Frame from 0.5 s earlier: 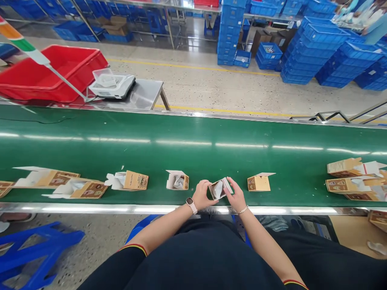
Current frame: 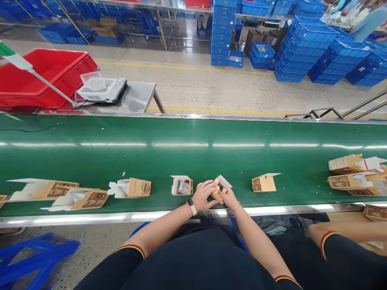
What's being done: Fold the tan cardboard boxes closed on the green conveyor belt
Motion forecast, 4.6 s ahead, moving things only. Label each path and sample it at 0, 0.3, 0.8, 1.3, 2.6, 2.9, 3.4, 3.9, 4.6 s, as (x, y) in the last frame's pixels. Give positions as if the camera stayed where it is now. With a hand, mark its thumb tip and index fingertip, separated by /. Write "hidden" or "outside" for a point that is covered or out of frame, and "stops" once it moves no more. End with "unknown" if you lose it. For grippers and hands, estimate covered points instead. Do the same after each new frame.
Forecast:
tan cardboard box: (221, 189) (218, 187) (231, 190) (238, 191) (283, 191) stops
tan cardboard box: (182, 186) (182, 186) (182, 186) (182, 186) (228, 188) (231, 189) (274, 190) stops
tan cardboard box: (133, 188) (133, 188) (133, 188) (133, 188) (133, 188) (133, 188) (133, 188) (206, 181) (208, 181)
left hand: (217, 202)/(218, 188) (218, 196)/(219, 193) (223, 187)/(220, 186) (232, 187)/(230, 184) (221, 184)/(218, 179) (227, 186)/(225, 181) (198, 205)/(193, 201) (205, 190)/(198, 174) (208, 198)/(209, 194)

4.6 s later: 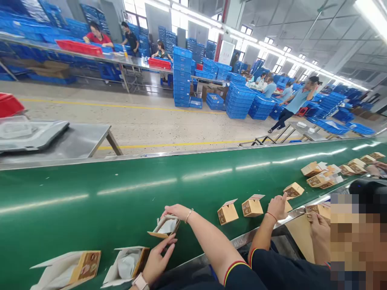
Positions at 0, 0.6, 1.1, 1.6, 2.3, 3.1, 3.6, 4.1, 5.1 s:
tan cardboard box: (166, 226) (183, 233) (187, 231) (196, 225) (210, 216) (238, 216) stops
tan cardboard box: (126, 266) (126, 266) (126, 266) (126, 266) (126, 266) (191, 229) (199, 224) (210, 219) (230, 206)
left hand: (173, 248)/(174, 242) (166, 241)/(166, 224) (174, 232)/(171, 233) (184, 219)/(176, 216) (200, 264)/(199, 258) (183, 240)/(187, 229) (192, 222)/(186, 216) (202, 218)/(201, 211) (187, 239)/(182, 224)
right hand: (162, 206)/(161, 219) (164, 244)/(167, 226) (171, 226)/(174, 229) (181, 221)/(188, 214) (210, 215)/(215, 210) (184, 245)/(188, 225) (195, 223)/(201, 222) (206, 217)/(210, 216) (201, 236)/(202, 230)

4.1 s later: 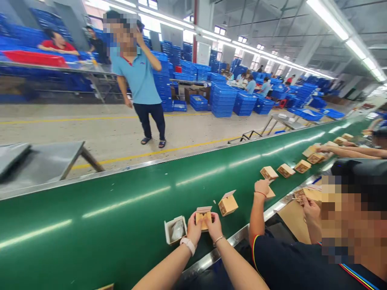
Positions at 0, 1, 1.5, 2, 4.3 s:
tan cardboard box: (204, 218) (217, 202) stops
tan cardboard box: (176, 230) (176, 230) (195, 213) (206, 211) (249, 197)
tan cardboard box: hidden (128, 285) (128, 285) (128, 285) (204, 233)
left hand: (199, 219)/(198, 213) (186, 243)/(179, 229) (196, 228)/(198, 226) (203, 215)/(198, 212) outside
right hand: (204, 217)/(208, 216) (200, 237)/(201, 231) (197, 228)/(195, 226) (209, 213)/(214, 212) (189, 260)/(191, 249)

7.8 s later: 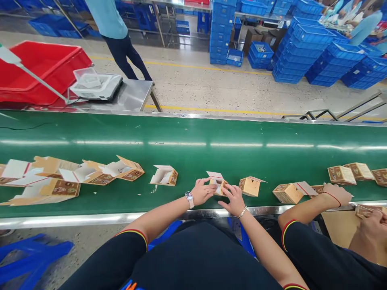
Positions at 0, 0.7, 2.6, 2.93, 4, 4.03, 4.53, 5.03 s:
tan cardboard box: (216, 184) (238, 189) (244, 183) stops
tan cardboard box: (164, 176) (164, 176) (205, 172) (196, 169) stops
tan cardboard box: (126, 168) (126, 168) (126, 168) (182, 164) (201, 174) (202, 174) (203, 171) (207, 171)
tan cardboard box: (91, 173) (91, 173) (91, 173) (91, 173) (91, 173) (91, 173) (91, 173) (189, 162)
left hand: (213, 195)/(218, 192) (231, 189)/(228, 183) unknown
right hand: (219, 201)/(220, 190) (236, 189)/(241, 190) (219, 174)/(227, 174) (191, 186)/(195, 172) (212, 178)/(214, 179) (213, 178)/(216, 177) (219, 174)/(225, 171) (197, 174)/(209, 158)

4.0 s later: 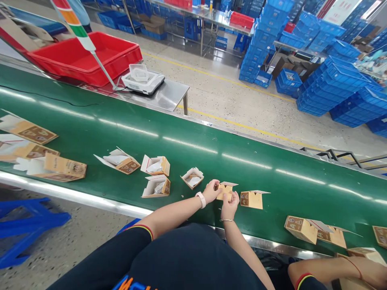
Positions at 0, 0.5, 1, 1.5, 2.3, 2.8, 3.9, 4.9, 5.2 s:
tan cardboard box: (226, 191) (229, 189) (319, 220) stops
tan cardboard box: (193, 178) (193, 178) (214, 175) (217, 177) (229, 178) (232, 189) (246, 193) (265, 200) (265, 200)
tan cardboard box: (157, 187) (157, 187) (157, 187) (157, 187) (157, 187) (157, 187) (157, 187) (250, 211) (248, 210)
left hand: (220, 190)/(219, 184) (220, 195)/(219, 194) (212, 186)/(201, 169) (216, 187)/(212, 173) (226, 186)/(224, 173) (224, 195)/(226, 189) (245, 202)/(237, 193) (229, 203)/(227, 200) (235, 203)/(231, 198)
right hand: (226, 193)/(227, 193) (232, 191)/(238, 189) (213, 186)/(227, 174) (226, 195)/(228, 191) (229, 187)/(232, 178) (225, 194)/(224, 191) (245, 190)/(246, 190) (237, 203)/(236, 206) (240, 203)/(243, 204)

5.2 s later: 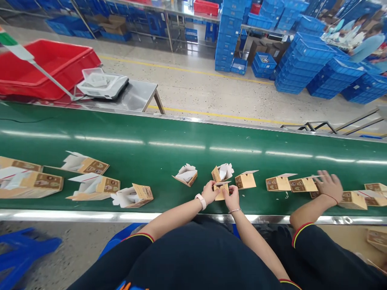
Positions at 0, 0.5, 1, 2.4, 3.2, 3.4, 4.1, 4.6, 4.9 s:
tan cardboard box: (221, 191) (221, 189) (260, 185) (260, 185) (260, 185) (260, 185) hidden hidden hidden
tan cardboard box: (223, 172) (229, 171) (238, 198) (263, 209) (294, 201) stops
tan cardboard box: (186, 175) (186, 175) (186, 175) (186, 175) (232, 184) (237, 185) (250, 182) (254, 181) (257, 183)
left hand: (220, 190)/(216, 185) (218, 198)/(216, 183) (218, 217)/(216, 212) (246, 211)/(243, 209) (222, 193)/(214, 185) (223, 202)/(220, 199) (236, 203)/(233, 186) (243, 191)/(245, 189) (243, 188)/(243, 185)
right hand: (224, 188)/(228, 188) (240, 173)/(235, 174) (237, 206)/(237, 210) (254, 209)/(261, 214) (239, 178)/(238, 173) (236, 182)/(236, 178) (247, 196)/(244, 184) (244, 193)/(246, 182) (246, 186)/(246, 190)

